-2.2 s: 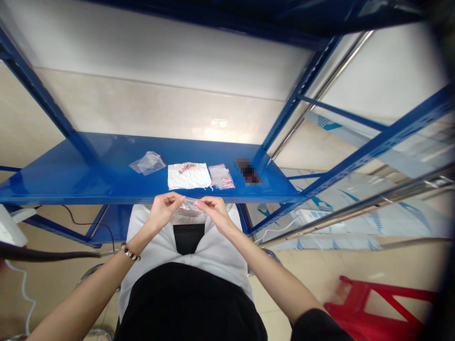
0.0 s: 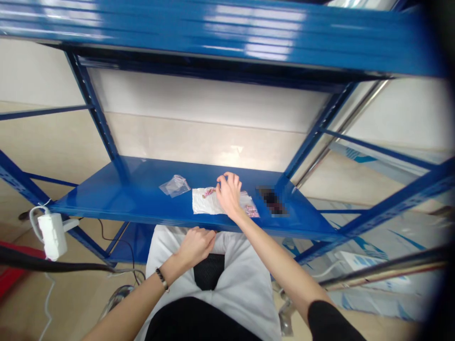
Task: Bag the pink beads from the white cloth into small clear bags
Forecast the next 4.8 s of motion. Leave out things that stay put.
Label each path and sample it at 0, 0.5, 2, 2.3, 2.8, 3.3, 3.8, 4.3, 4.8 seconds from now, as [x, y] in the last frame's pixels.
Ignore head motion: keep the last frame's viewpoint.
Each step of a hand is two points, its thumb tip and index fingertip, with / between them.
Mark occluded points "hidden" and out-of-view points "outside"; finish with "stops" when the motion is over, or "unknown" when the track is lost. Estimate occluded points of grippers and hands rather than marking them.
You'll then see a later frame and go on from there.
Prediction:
small clear zip bag with pink beads: [223, 199] [230, 200] [241, 200] [242, 201] [244, 204] stops
small clear zip bag: [174, 187] [174, 187] [174, 187] [174, 187] [175, 186] [209, 244] [212, 242] [210, 244] hidden
left hand: [214, 239]/[214, 242] [215, 244]/[213, 248] [207, 229]/[209, 212] [207, 228]/[209, 212] [207, 234]/[216, 229] [207, 231]/[208, 241] [222, 247]/[228, 241] [216, 248]/[219, 244] [203, 246]/[211, 240]
right hand: [221, 185]/[221, 179] [224, 193]/[224, 188] [233, 206]/[236, 197] [224, 204]/[227, 188] [185, 185]/[188, 185] [216, 237]/[220, 242] [219, 242]/[215, 245] [218, 247]/[209, 245] [215, 257]/[201, 251]

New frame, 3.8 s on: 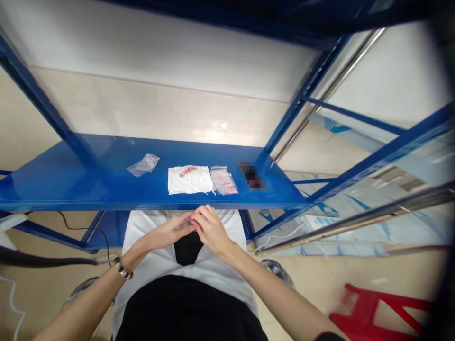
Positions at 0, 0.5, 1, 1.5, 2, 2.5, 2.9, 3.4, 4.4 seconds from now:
left hand: [197, 226]/[204, 218] [192, 226]/[196, 222] [180, 225]/[188, 219] [191, 234]/[193, 234] [193, 234]/[195, 233] [188, 229]/[192, 228] [190, 237]/[194, 233] [187, 230]/[197, 223] [182, 209]/[178, 213]
right hand: [195, 220]/[192, 223] [194, 225]/[185, 224] [191, 235]/[176, 231] [185, 249]/[183, 243] [184, 248]/[181, 241] [186, 244]/[186, 242] [188, 249]/[189, 248] [186, 240]/[187, 244] [201, 211]/[189, 211]

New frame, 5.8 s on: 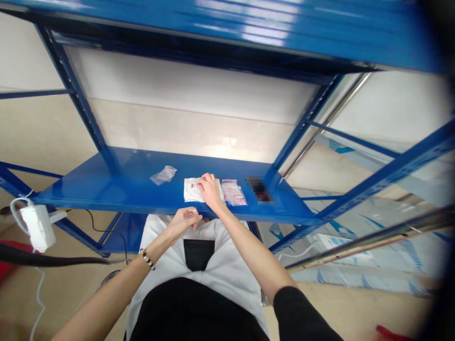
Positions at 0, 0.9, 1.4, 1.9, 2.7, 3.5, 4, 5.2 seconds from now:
right hand: [200, 184]/[197, 185] [197, 185]/[195, 185] [195, 182]/[194, 184] [196, 202]/[193, 204] [200, 182]/[199, 184] [200, 182]/[200, 184] [189, 206]/[188, 205] [201, 179]/[201, 181]

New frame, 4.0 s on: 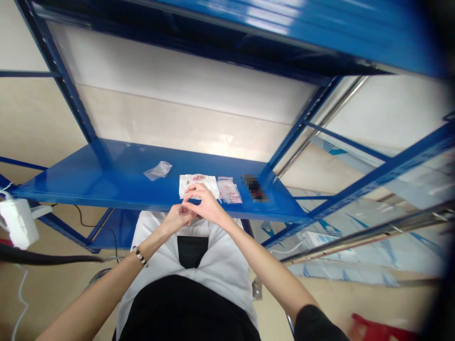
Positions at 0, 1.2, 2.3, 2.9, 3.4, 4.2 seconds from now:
right hand: [185, 203]/[184, 203] [197, 176]/[197, 178] [201, 177]/[199, 178] [201, 178]/[200, 180] [193, 176]/[192, 177] [207, 165]/[204, 166]

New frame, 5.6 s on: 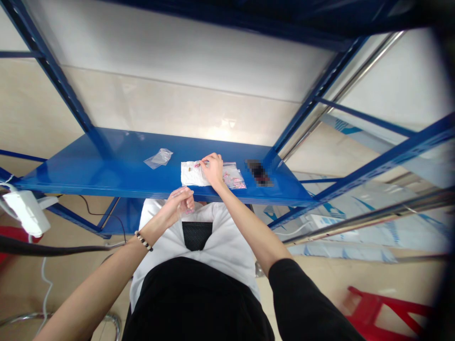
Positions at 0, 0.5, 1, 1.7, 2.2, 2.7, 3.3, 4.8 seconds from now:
small clear zip bag: [187, 204] [191, 208] [191, 206] [191, 204] [189, 202] [190, 204] [200, 215] [203, 207]
left hand: [195, 192]/[186, 198] [200, 198]/[193, 203] [203, 202]/[197, 208] [202, 197]/[196, 203] [201, 197]/[194, 203] [202, 199]/[196, 205] [213, 219]/[210, 220] [201, 197]/[200, 202]
right hand: [202, 161]/[202, 163] [196, 182]/[196, 183] [187, 188]/[187, 190] [191, 166]/[190, 166] [187, 169]/[187, 171] [189, 187]/[190, 189] [205, 205]/[203, 210] [211, 196]/[213, 203]

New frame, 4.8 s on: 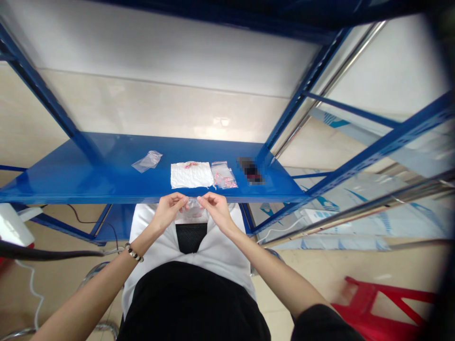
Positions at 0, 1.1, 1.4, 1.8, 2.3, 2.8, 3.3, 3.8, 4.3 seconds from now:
small clear zip bag: [192, 208] [192, 213] [192, 210] [191, 211] [193, 211] [197, 208] [224, 173] stops
left hand: [189, 198]/[189, 203] [193, 203]/[192, 208] [188, 199]/[186, 205] [188, 202]/[187, 206] [191, 202]/[192, 207] [193, 203]/[195, 206] [194, 204]/[196, 209] [196, 207]/[192, 218] [191, 220]/[188, 223]
right hand: [199, 197]/[202, 204] [195, 204]/[194, 210] [198, 202]/[198, 208] [200, 202]/[199, 208] [202, 200]/[203, 207] [205, 196]/[205, 202] [232, 160]/[231, 163] [224, 161]/[223, 152] [156, 154]/[157, 150]

